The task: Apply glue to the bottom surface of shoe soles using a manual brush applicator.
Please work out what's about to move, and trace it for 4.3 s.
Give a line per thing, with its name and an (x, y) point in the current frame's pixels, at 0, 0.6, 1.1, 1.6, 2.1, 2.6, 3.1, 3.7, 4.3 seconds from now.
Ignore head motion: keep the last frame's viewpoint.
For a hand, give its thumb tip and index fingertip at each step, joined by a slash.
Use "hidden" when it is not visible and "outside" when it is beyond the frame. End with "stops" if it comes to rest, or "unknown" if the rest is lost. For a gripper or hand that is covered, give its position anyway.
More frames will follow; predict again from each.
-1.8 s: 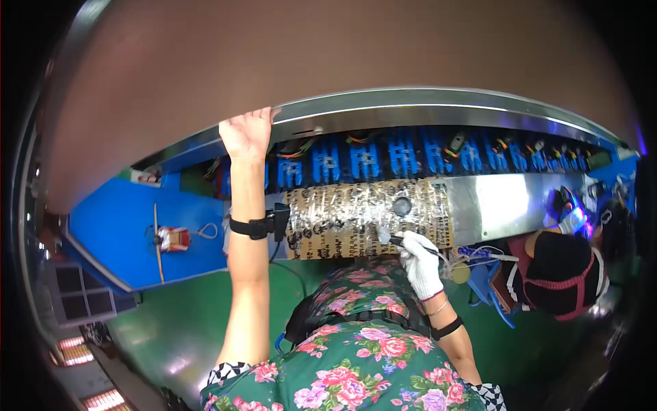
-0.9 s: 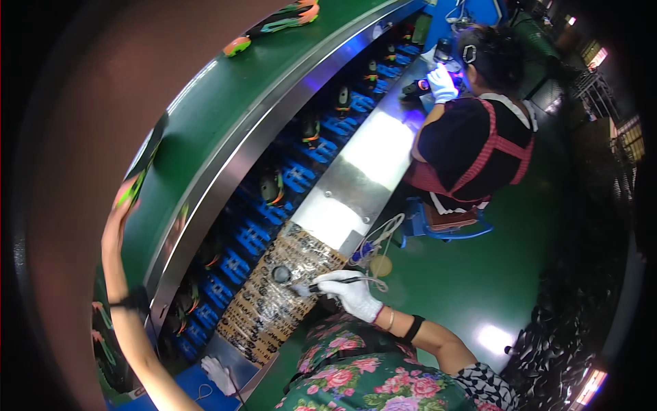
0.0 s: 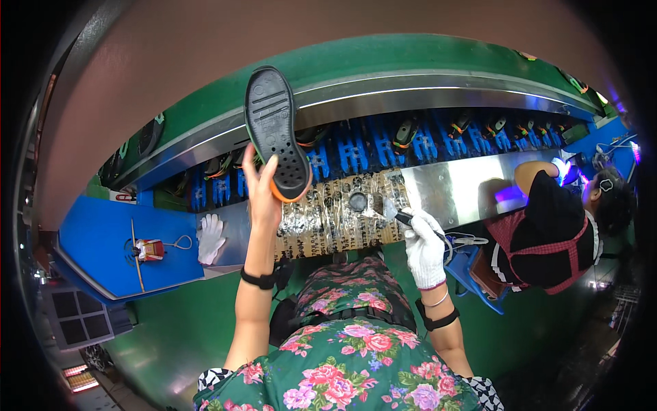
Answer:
glue brush applicator with black handle and tube: (404, 218) (368, 224) (368, 189) (337, 224) (354, 213) (354, 232) (351, 231) (360, 215) (354, 218)
black shoe sole with orange and green trim: (277, 136) (344, 216) (346, 220) (344, 208) (335, 197) (337, 198) (335, 191) (329, 190) (347, 190)
left hand: (272, 161)/(257, 144) (297, 208)/(348, 196) (298, 222)/(352, 200) (307, 220)/(353, 202) (293, 210)/(362, 200) (294, 208)/(370, 213) (299, 202)/(368, 210) (294, 204)/(371, 205) (336, 206)/(379, 209)
right hand: (418, 221)/(413, 211) (381, 239)/(383, 228) (372, 238)/(367, 226) (359, 251)/(348, 231) (366, 251)/(359, 230) (363, 252)/(364, 234) (362, 262)/(354, 247) (370, 247)/(370, 231) (372, 239)/(370, 226)

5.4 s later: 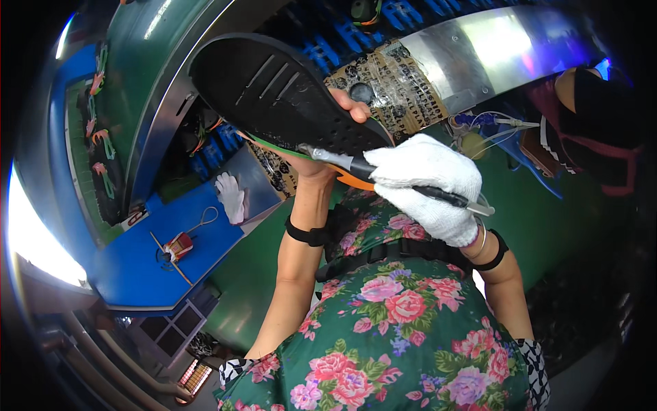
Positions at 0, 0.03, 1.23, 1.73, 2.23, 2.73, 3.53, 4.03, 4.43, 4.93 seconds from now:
glue brush applicator with black handle and tube: (364, 170) (364, 167) (375, 167) (380, 168) (377, 175) (373, 172) (390, 186) (433, 155) (435, 149) (421, 158)
black shoe sole with orange and green trim: (291, 108) (290, 108) (284, 108) (275, 108) (276, 101) (284, 94) (288, 101) (351, 83) (365, 79) (345, 85)
left hand: (257, 137)/(336, 100) (256, 138)/(335, 99) (236, 137)/(303, 84) (242, 125)/(296, 82) (225, 138)/(314, 78) (225, 143)/(319, 72) (235, 146)/(324, 78) (270, 75)/(362, 57) (318, 66)/(361, 51) (345, 152)/(316, 64)
right hand: (379, 196)/(374, 179) (379, 197)/(375, 179) (391, 186)/(388, 171) (395, 184)/(395, 167) (392, 193)/(391, 182) (393, 192)/(391, 177) (408, 201)/(407, 190) (447, 159)/(439, 143) (461, 143)/(423, 121) (445, 162)/(412, 137)

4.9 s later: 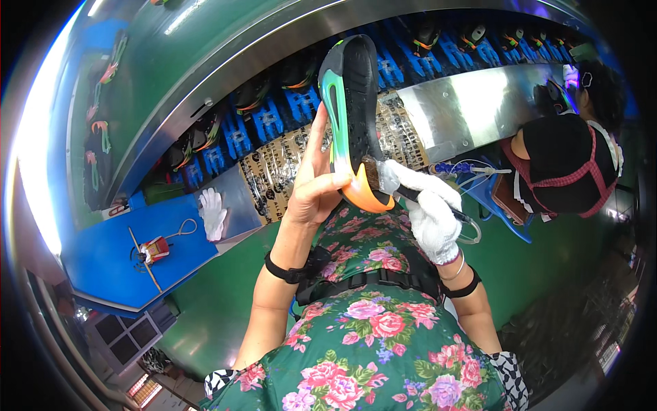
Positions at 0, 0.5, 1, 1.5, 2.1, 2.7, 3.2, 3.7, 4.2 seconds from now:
glue brush applicator with black handle and tube: (408, 192) (402, 197) (381, 202) (376, 221) (368, 200) (367, 207) (405, 160) (395, 171) (378, 152)
black shoe sole with orange and green trim: (354, 123) (349, 124) (329, 123) (305, 122) (333, 116) (384, 138) (366, 137) (362, 160) (351, 150)
left hand: (348, 178)/(331, 101) (352, 181)/(336, 106) (258, 140)/(357, 120) (238, 180)/(328, 102) (249, 145)/(360, 112) (320, 128)/(384, 130) (323, 116)/(383, 127) (336, 159)/(364, 150) (308, 149)/(379, 138)
right hand: (427, 196)/(401, 175) (420, 211)/(397, 189) (396, 217)/(386, 200) (388, 227)/(384, 210) (381, 236)/(370, 224) (385, 238)/(367, 227) (415, 176)/(415, 158) (400, 186)/(398, 172) (398, 189)/(390, 164)

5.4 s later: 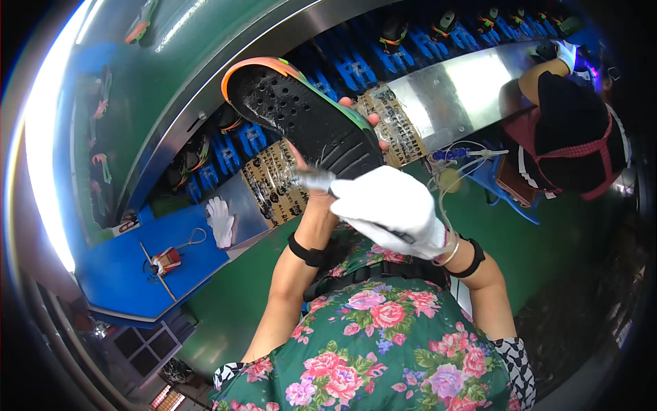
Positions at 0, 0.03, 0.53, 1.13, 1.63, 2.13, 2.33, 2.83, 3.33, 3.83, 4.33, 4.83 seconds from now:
glue brush applicator with black handle and tube: (334, 185) (335, 194) (339, 197) (346, 201) (346, 217) (361, 177) (368, 93) (342, 151) (376, 162) (406, 165) (385, 155) (336, 145)
black shoe sole with orange and green trim: (308, 121) (306, 121) (294, 124) (333, 110) (373, 118) (350, 120) (345, 138) (129, 166) hidden hidden hidden hidden
black shoe sole with orange and green trim: hidden hidden hidden hidden hidden hidden hidden hidden hidden hidden (201, 96) (318, 143)
left hand: (279, 137)/(347, 101) (277, 136)/(346, 99) (262, 129)/(332, 88) (277, 116)/(357, 99) (322, 114)/(360, 116) (311, 113)/(351, 115) (316, 131)/(364, 134) (113, 196)/(130, 140) (165, 30)/(184, 19) outside (193, 143)/(175, 127) (292, 146)/(312, 129)
right hand: (358, 212)/(347, 199) (357, 218)/(345, 207) (358, 226)/(347, 219) (368, 231)/(350, 221) (376, 241)/(355, 232) (376, 189)/(371, 175) (377, 118)/(367, 102) (356, 157)/(349, 142) (385, 164)/(382, 153) (415, 167)/(412, 158) (395, 158)/(387, 146) (354, 163)/(348, 142)

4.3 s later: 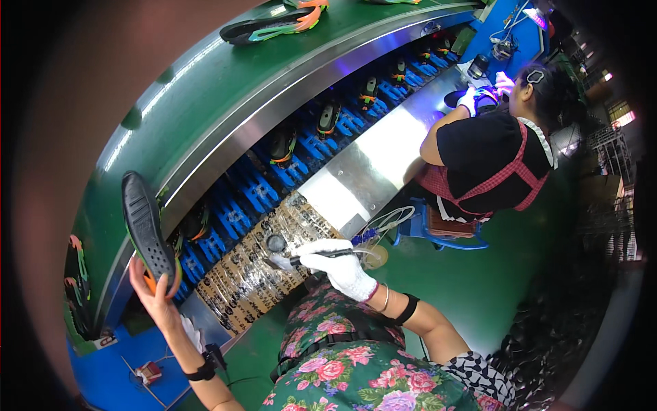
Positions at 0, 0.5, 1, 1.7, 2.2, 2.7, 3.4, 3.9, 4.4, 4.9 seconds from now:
glue brush applicator with black handle and tube: (298, 261) (246, 271) (237, 238) (243, 275) (247, 288) (260, 283) (262, 293) (271, 284) (275, 279) (280, 281)
black shoe sole with orange and green trim: (150, 232) (247, 262) (259, 269) (255, 260) (244, 257) (229, 261) (217, 254) (214, 251) (211, 248) (210, 245)
left hand: (151, 273)/(135, 258) (227, 268)/(241, 250) (219, 282)/(250, 248) (230, 279)/(258, 247) (215, 275)/(270, 246) (219, 272)/(260, 255) (197, 266)/(239, 243) (192, 265)/(231, 238) (189, 257)/(229, 232) (182, 264)/(228, 228)
right hand: (306, 261)/(298, 253) (262, 281)/(253, 268) (263, 273)/(244, 258) (268, 294)/(250, 282) (271, 302)/(253, 298) (280, 303)/(266, 297) (281, 306)/(273, 298) (286, 294)/(277, 283) (288, 288)/(283, 276) (294, 288)/(288, 278)

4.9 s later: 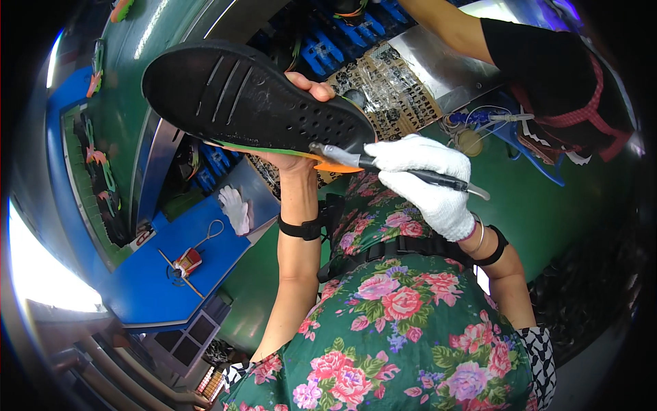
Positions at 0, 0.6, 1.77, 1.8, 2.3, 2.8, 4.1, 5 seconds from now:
glue brush applicator with black handle and tube: (369, 163) (373, 174) (391, 185) (389, 186) (391, 183) (402, 180) (406, 200) (380, 230)
black shoe sole with orange and green trim: (261, 106) (277, 104) (274, 126) (275, 126) (274, 125) (275, 123) (312, 111) (388, 126)
left hand: (217, 140)/(293, 80) (222, 154)/(307, 70) (241, 144)/(299, 100) (240, 144)/(299, 101) (247, 137)/(300, 98) (245, 140)/(310, 97) (300, 122)/(365, 110) (327, 86)/(393, 100)
right hand: (387, 178)/(381, 162) (390, 192)/(388, 180) (405, 204)/(404, 190) (404, 206)/(403, 192) (406, 203)/(403, 188) (416, 195)/(414, 180) (421, 215)/(421, 203) (402, 250)/(388, 244)

